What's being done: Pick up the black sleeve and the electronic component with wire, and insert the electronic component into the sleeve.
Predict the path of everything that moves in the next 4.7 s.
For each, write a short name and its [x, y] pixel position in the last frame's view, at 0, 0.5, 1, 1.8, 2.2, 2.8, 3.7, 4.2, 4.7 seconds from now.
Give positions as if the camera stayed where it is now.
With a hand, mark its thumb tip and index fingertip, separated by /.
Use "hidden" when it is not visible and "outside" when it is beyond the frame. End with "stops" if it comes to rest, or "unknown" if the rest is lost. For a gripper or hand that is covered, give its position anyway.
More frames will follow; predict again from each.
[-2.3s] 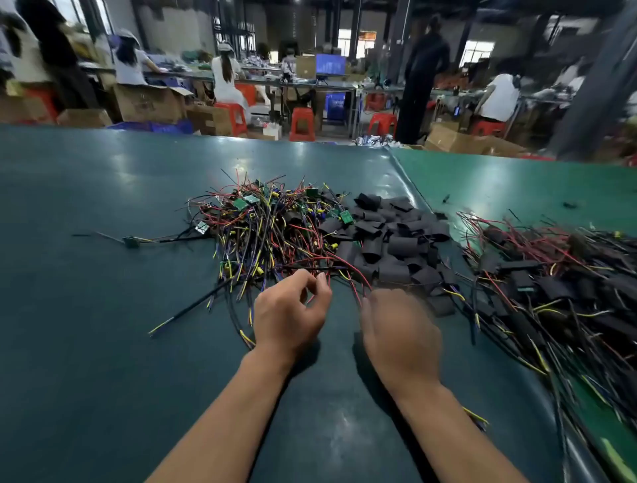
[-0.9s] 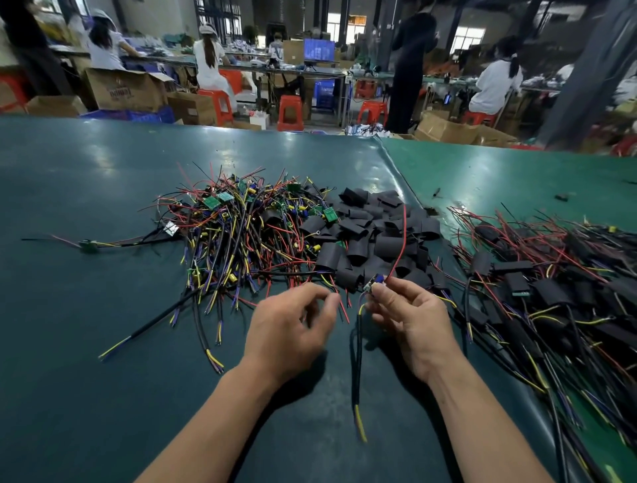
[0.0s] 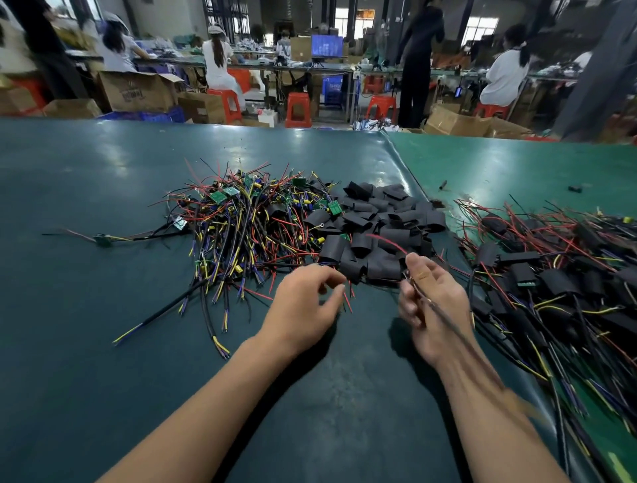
small circuit board with wires: [411, 277] [442, 260] [452, 269] [414, 279] [414, 280] [400, 280] [346, 294] [339, 301] [341, 298]
black sleeve: [383, 267] [383, 267] [385, 253] [278, 295] [292, 303] [295, 300] [315, 305] [315, 304] [320, 307]
left hand: [342, 287]/[345, 281] [353, 268]/[362, 259] [387, 264]/[382, 246] [283, 306]/[287, 272] [295, 314]/[298, 272] [299, 312]/[301, 276] [318, 320]/[321, 281] [320, 318]/[322, 283] [326, 320]/[329, 283]
right hand: [410, 257]/[415, 261] [430, 269]/[428, 243] [451, 266]/[438, 246] [390, 274]/[390, 266] [389, 274]/[391, 267] [379, 273]/[375, 267] [358, 290]/[363, 289] [337, 303]/[340, 305] [340, 290]/[343, 303]

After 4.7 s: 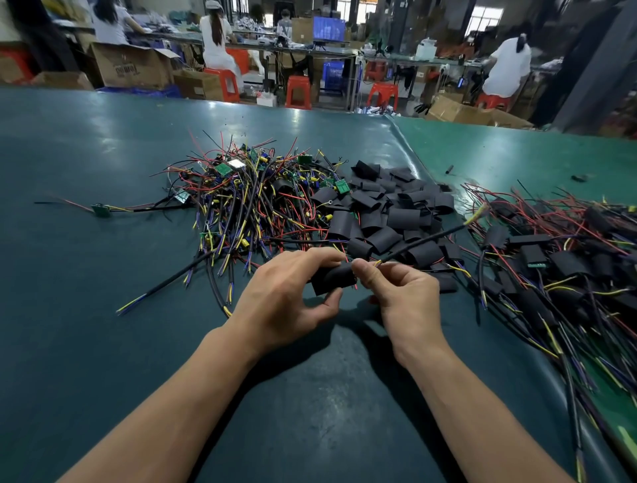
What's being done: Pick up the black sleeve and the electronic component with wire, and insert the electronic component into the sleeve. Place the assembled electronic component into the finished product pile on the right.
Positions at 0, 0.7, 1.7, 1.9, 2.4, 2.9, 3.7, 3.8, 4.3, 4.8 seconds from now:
small circuit board with wires: [355, 270] [355, 275] [356, 270] [357, 267] [356, 265] [452, 239] hidden hidden hidden hidden
black sleeve: [333, 278] [330, 284] [333, 275] [335, 271] [331, 271] [438, 231] hidden hidden hidden hidden
small circuit board with wires and ring terminal: [188, 267] [188, 267] [188, 267] [188, 267] [188, 267] [188, 267] [188, 267] [188, 267] [164, 290] [180, 255]
left hand: [338, 292]/[343, 254] [341, 291]/[350, 271] [338, 294]/[321, 254] [338, 289]/[325, 250] [341, 284]/[335, 248] [324, 267]/[318, 248] [264, 261]/[260, 263] [257, 257]/[250, 254] [230, 239]/[229, 238] [211, 256]/[198, 257]
right hand: [355, 260]/[356, 275] [357, 259]/[349, 276] [350, 262]/[343, 267] [354, 259]/[346, 267] [353, 260]/[349, 257] [441, 235]/[438, 245] [443, 245]/[426, 254] [421, 248]/[407, 260] [386, 260]/[375, 274] [380, 263]/[371, 275]

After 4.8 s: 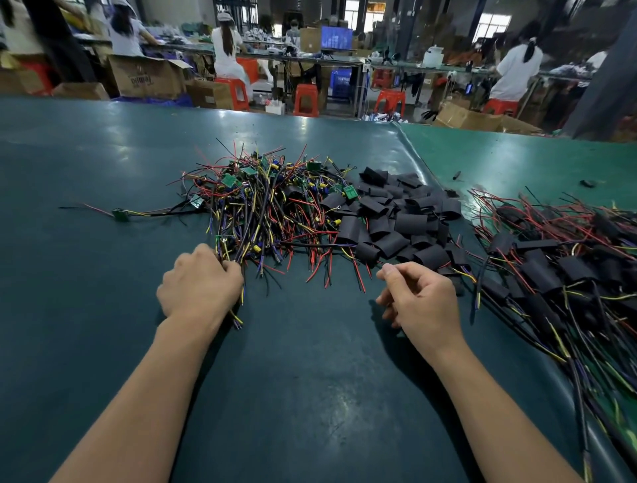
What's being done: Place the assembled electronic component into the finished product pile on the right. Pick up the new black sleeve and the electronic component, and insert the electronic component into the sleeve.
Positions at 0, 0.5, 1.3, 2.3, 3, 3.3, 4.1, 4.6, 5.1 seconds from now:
small circuit board with wires and ring terminal: [195, 259] [216, 216] [452, 259] [428, 249] [415, 275] [403, 273] [431, 280] [436, 277] [429, 278]
black sleeve: [349, 229] [349, 229] [349, 229] hidden [311, 270] [311, 271] [313, 274] [318, 278] [308, 271]
left hand: [224, 259]/[211, 260] [216, 212]/[214, 221] [337, 279]/[333, 272] [343, 239]/[342, 224] [315, 284]/[316, 249] [317, 282]/[317, 250] [322, 284]/[319, 253] [326, 291]/[327, 256] [319, 281]/[312, 245]
right hand: [387, 266]/[378, 278] [386, 265]/[378, 278] [468, 239]/[449, 245] [410, 259]/[416, 230] [404, 260]/[398, 244] [389, 270]/[397, 263] [403, 275]/[405, 268] [412, 270]/[409, 264] [407, 270]/[403, 265]

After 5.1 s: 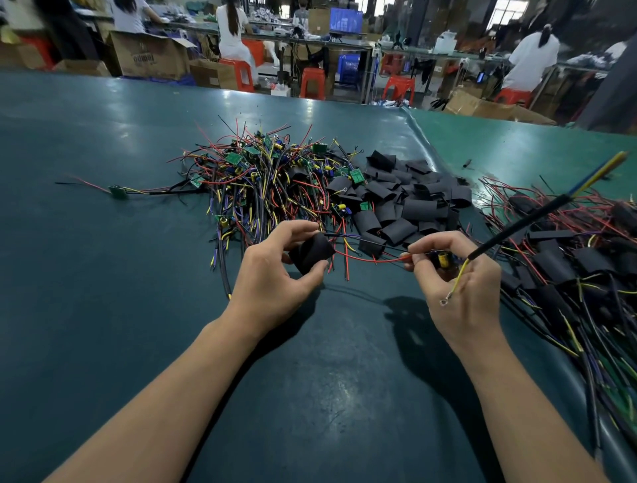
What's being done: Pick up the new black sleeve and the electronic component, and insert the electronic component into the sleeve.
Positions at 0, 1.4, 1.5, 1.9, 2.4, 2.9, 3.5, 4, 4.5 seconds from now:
small circuit board with wires and ring terminal: [444, 260] [455, 252] [454, 253] [430, 255] [381, 264] [366, 263] [366, 265] [361, 267] [365, 259]
black sleeve: [312, 253] [327, 270] [325, 270] [329, 273] [337, 263] [338, 267] [340, 275] [338, 275] [341, 261]
left hand: [323, 264]/[317, 226] [330, 280]/[340, 238] [328, 279]/[339, 239] [337, 285]/[343, 251] [329, 279]/[345, 235] [344, 280]/[354, 234] [355, 286]/[359, 248] [353, 285]/[362, 240] [328, 288]/[319, 249]
right hand: [416, 255]/[413, 249] [423, 250]/[428, 242] [423, 250]/[426, 243] [399, 251]/[409, 244] [379, 258]/[385, 253] [376, 269]/[376, 257] [364, 273]/[365, 266] [357, 271]/[363, 265] [368, 259]/[373, 255]

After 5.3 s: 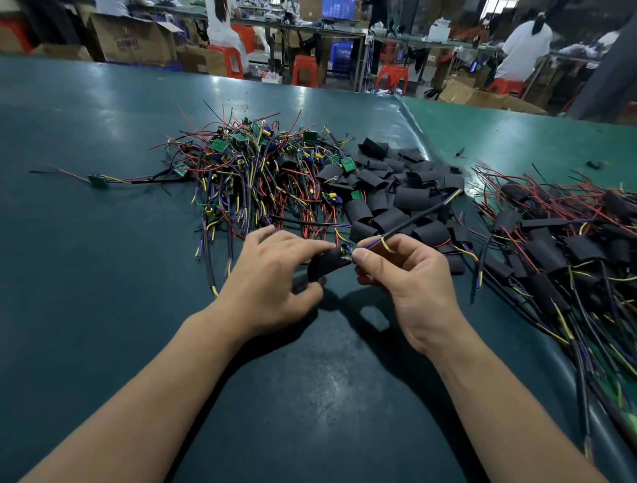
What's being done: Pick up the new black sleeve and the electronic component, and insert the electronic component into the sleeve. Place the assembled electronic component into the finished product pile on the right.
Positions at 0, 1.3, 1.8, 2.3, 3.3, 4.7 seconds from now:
small circuit board with wires: hidden hidden hidden hidden [453, 231] [414, 241]
black sleeve: [390, 220] [390, 220] [390, 220] [390, 220] [390, 220] [308, 257]
left hand: [317, 285]/[330, 247] [324, 272]/[324, 236] [322, 251]/[325, 230] [252, 235]/[235, 226] [330, 257]/[336, 238] [330, 264]/[334, 242]
right hand: [351, 255]/[357, 251] [346, 256]/[354, 250] [350, 250]/[363, 244] [455, 247]/[466, 244] [444, 218]/[436, 208] [380, 242]/[389, 232]

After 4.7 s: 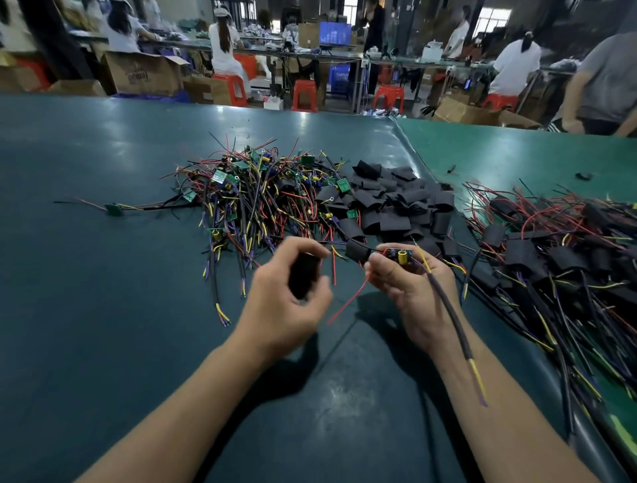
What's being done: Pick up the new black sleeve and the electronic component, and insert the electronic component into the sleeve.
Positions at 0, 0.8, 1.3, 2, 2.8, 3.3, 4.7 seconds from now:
small circuit board with wires: [400, 257] [385, 271] [397, 266] [426, 262] [436, 256] [421, 260] [431, 255]
black sleeve: [304, 275] [305, 284] [294, 266] [302, 261] [308, 261] [298, 258] [325, 288]
left hand: [325, 281]/[328, 260] [322, 248]/[330, 255] [314, 250]/[314, 258] [317, 261]/[317, 232] [324, 270]/[310, 224] [319, 264]/[291, 214] [339, 297]/[346, 247]
right hand: [370, 258]/[377, 250] [349, 268]/[345, 281] [365, 265]/[363, 253] [390, 258]/[397, 250] [396, 250]/[406, 244] [381, 258]/[389, 248] [396, 255]/[410, 243]

